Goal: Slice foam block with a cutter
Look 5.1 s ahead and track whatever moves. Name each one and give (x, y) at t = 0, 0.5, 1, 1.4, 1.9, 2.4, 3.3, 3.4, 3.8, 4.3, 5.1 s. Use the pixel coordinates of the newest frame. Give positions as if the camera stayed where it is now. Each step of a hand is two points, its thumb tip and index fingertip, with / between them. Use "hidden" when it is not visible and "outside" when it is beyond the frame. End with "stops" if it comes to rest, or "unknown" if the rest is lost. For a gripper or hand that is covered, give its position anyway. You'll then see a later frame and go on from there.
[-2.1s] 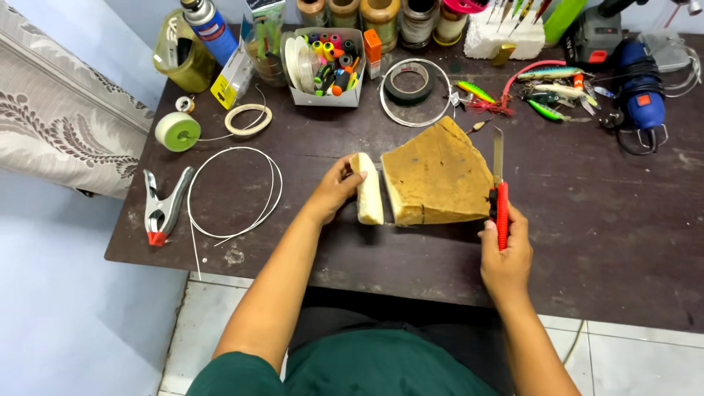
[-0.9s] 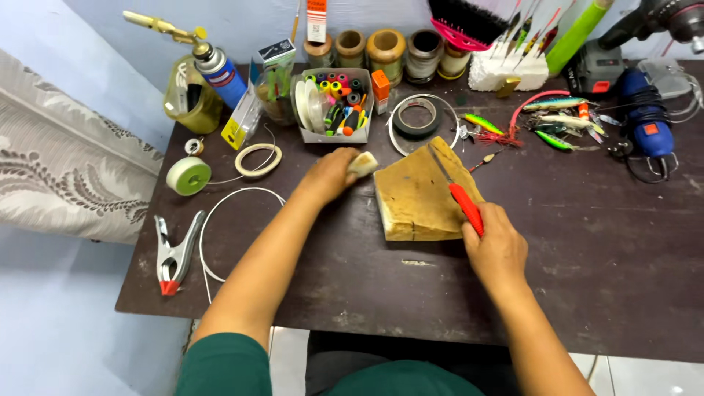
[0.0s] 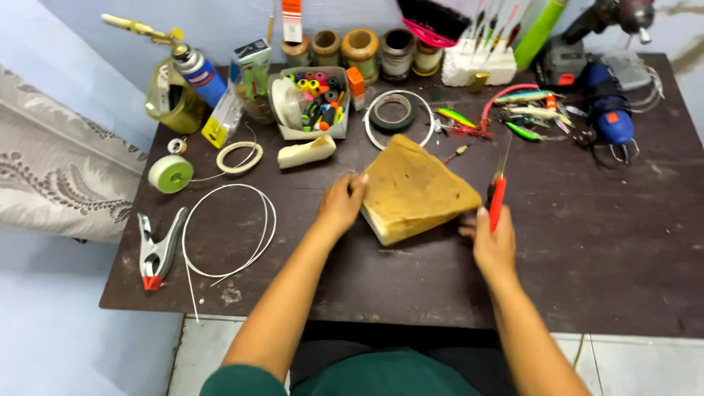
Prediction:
red utility cutter: (498, 194) (493, 135) (463, 176) (487, 222) (475, 218) (436, 201) (438, 204) (438, 204) (440, 198) (442, 194) (438, 192)
large brown foam block: (415, 191) (415, 211) (396, 202) (398, 199) (397, 197) stops
left hand: (371, 184)/(364, 181) (420, 249)/(425, 232) (384, 210)/(348, 184) (412, 179)/(408, 157) (419, 177)/(420, 167) stops
right hand: (481, 210)/(479, 210) (475, 158)/(474, 160) (453, 194)/(451, 193) (483, 238)/(484, 232) (472, 245)/(488, 218) (436, 245)/(438, 207) (437, 247)/(440, 211) (438, 246)/(440, 210) (440, 238)/(442, 203) (445, 226)/(444, 200) (437, 222)/(438, 209)

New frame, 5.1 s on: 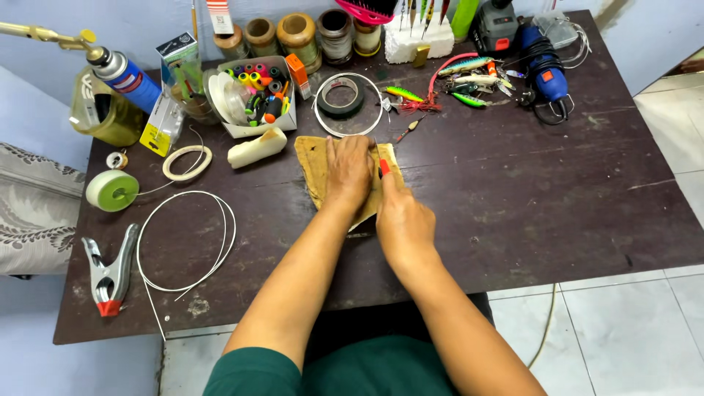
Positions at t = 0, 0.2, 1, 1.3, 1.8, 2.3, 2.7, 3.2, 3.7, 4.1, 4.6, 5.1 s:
red utility cutter: (384, 168) (384, 167) (386, 174) (385, 177) (387, 176) (393, 202) (390, 197) (391, 209) (395, 216) (395, 218) (393, 229) (392, 222)
right hand: (388, 198)/(387, 185) (385, 203)/(385, 186) (393, 209)/(390, 186) (396, 208)/(389, 184) (401, 210)/(392, 189) (404, 241)/(397, 215) (395, 235)/(395, 208) (396, 251)/(398, 219) (399, 263)/(399, 230) (397, 262)/(397, 229) (399, 267)/(399, 235) (394, 262)/(396, 230)

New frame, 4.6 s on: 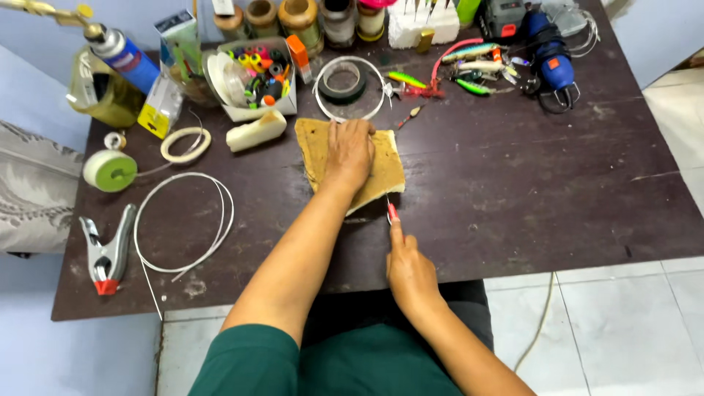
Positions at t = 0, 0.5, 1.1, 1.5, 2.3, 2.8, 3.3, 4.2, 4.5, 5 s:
red utility cutter: (392, 212) (391, 206) (401, 236) (486, 216) (375, 205) (364, 187) (360, 183) (366, 208) stops
large brown foam block: (350, 162) (352, 159) (352, 160) (364, 173) (380, 162) (381, 153) stops
left hand: (369, 139)/(372, 133) (370, 139)/(373, 133) (367, 139)/(373, 133) (389, 160)/(395, 152) (350, 125)/(348, 120) (327, 151)/(327, 145) (329, 147)/(332, 142) (332, 144)/(325, 140) (333, 139)/(325, 134) (337, 141)/(328, 134)
right hand: (396, 251)/(397, 218) (392, 246)/(394, 214) (408, 278)/(410, 242) (479, 253)/(488, 218) (379, 233)/(373, 219) (376, 225)/(370, 191) (372, 225)/(365, 188) (374, 247)/(372, 217) (369, 244)/(369, 214) (378, 247)/(370, 219)

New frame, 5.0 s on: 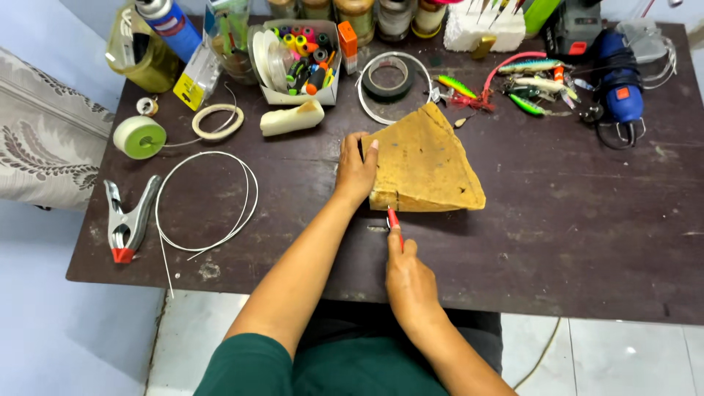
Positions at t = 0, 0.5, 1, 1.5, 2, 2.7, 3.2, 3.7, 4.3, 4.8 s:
red utility cutter: (393, 220) (394, 228) (403, 257) (463, 229) (463, 180) (493, 178) (517, 165) (427, 205) (473, 201) (419, 175)
large brown foam block: (421, 165) (424, 165) (424, 168) (427, 172) (425, 168) (449, 157) (418, 191) (389, 169) (392, 167) (393, 165)
wide pale foam slice: hidden hidden hidden (362, 178) (350, 187) (327, 182) stops
left hand: (374, 143)/(365, 134) (373, 141)/(366, 133) (371, 140)/(364, 132) (349, 141)/(349, 131) (355, 157)/(335, 146) (423, 142)/(393, 126) (412, 156)/(403, 132) (420, 151)/(425, 139) (404, 144)/(406, 125) (406, 142)/(410, 129)
right hand: (402, 261)/(396, 230) (400, 269)/(397, 238) (412, 305)/(413, 270) (459, 270)/(471, 233) (465, 206)/(470, 188) (489, 203)/(493, 186) (510, 190)/(508, 179) (427, 231)/(422, 217) (466, 235)/(486, 204) (415, 215)/(421, 181)

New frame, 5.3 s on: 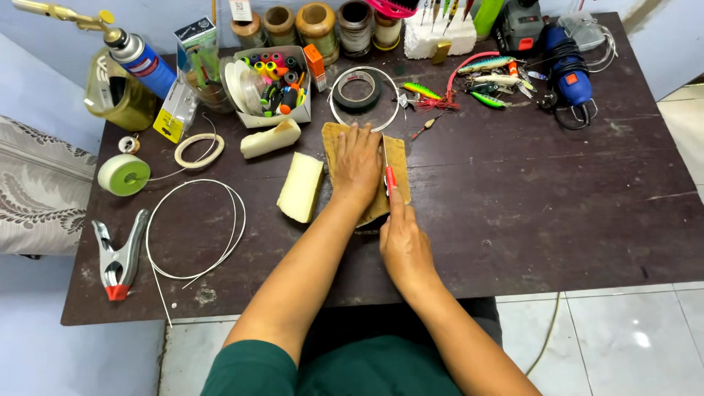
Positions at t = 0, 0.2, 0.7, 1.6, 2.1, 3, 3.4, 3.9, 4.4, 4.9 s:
red utility cutter: (391, 180) (390, 177) (393, 178) (391, 172) (392, 166) (390, 170) (392, 182) (393, 201) (396, 211) (398, 224)
right hand: (392, 220)/(393, 187) (392, 218)/(392, 185) (394, 218)/(394, 186) (395, 205)/(393, 176) (394, 198)/(394, 174) (394, 204)/(393, 184) (396, 216)/(396, 187) (398, 239)/(398, 209) (401, 255)/(400, 215) (400, 271)/(401, 236)

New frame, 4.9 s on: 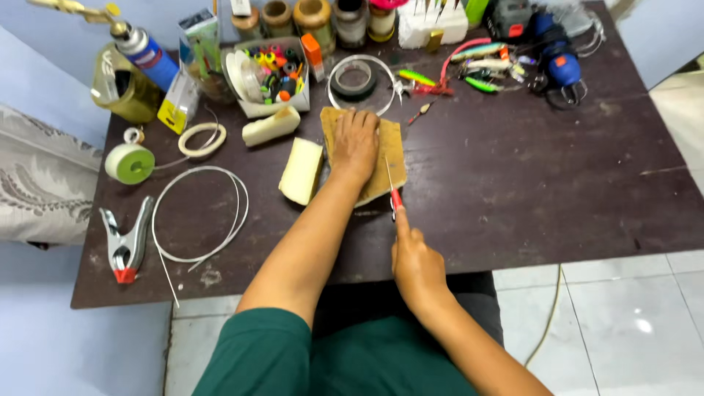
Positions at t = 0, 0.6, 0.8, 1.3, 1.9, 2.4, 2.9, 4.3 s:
red utility cutter: (396, 200) (396, 218) (393, 209) (395, 217) (428, 244) (460, 167) (438, 167) (393, 159)
large brown foam block: (365, 153) (364, 158) (363, 157) (365, 154) (361, 153) (370, 152) (386, 153) (405, 144)
left hand: (376, 133)/(375, 127) (376, 134)/(375, 126) (376, 133)/(374, 126) (376, 130)/(375, 125) (366, 126)/(366, 113) (360, 169)/(328, 144) (364, 128)/(332, 100) (367, 128)/(355, 118)
right hand: (400, 245)/(400, 211) (400, 256)/(401, 221) (399, 248)/(399, 216) (400, 256)/(399, 223) (435, 287)/(436, 243) (460, 188)/(454, 176) (437, 188)/(433, 182) (401, 194)/(397, 165)

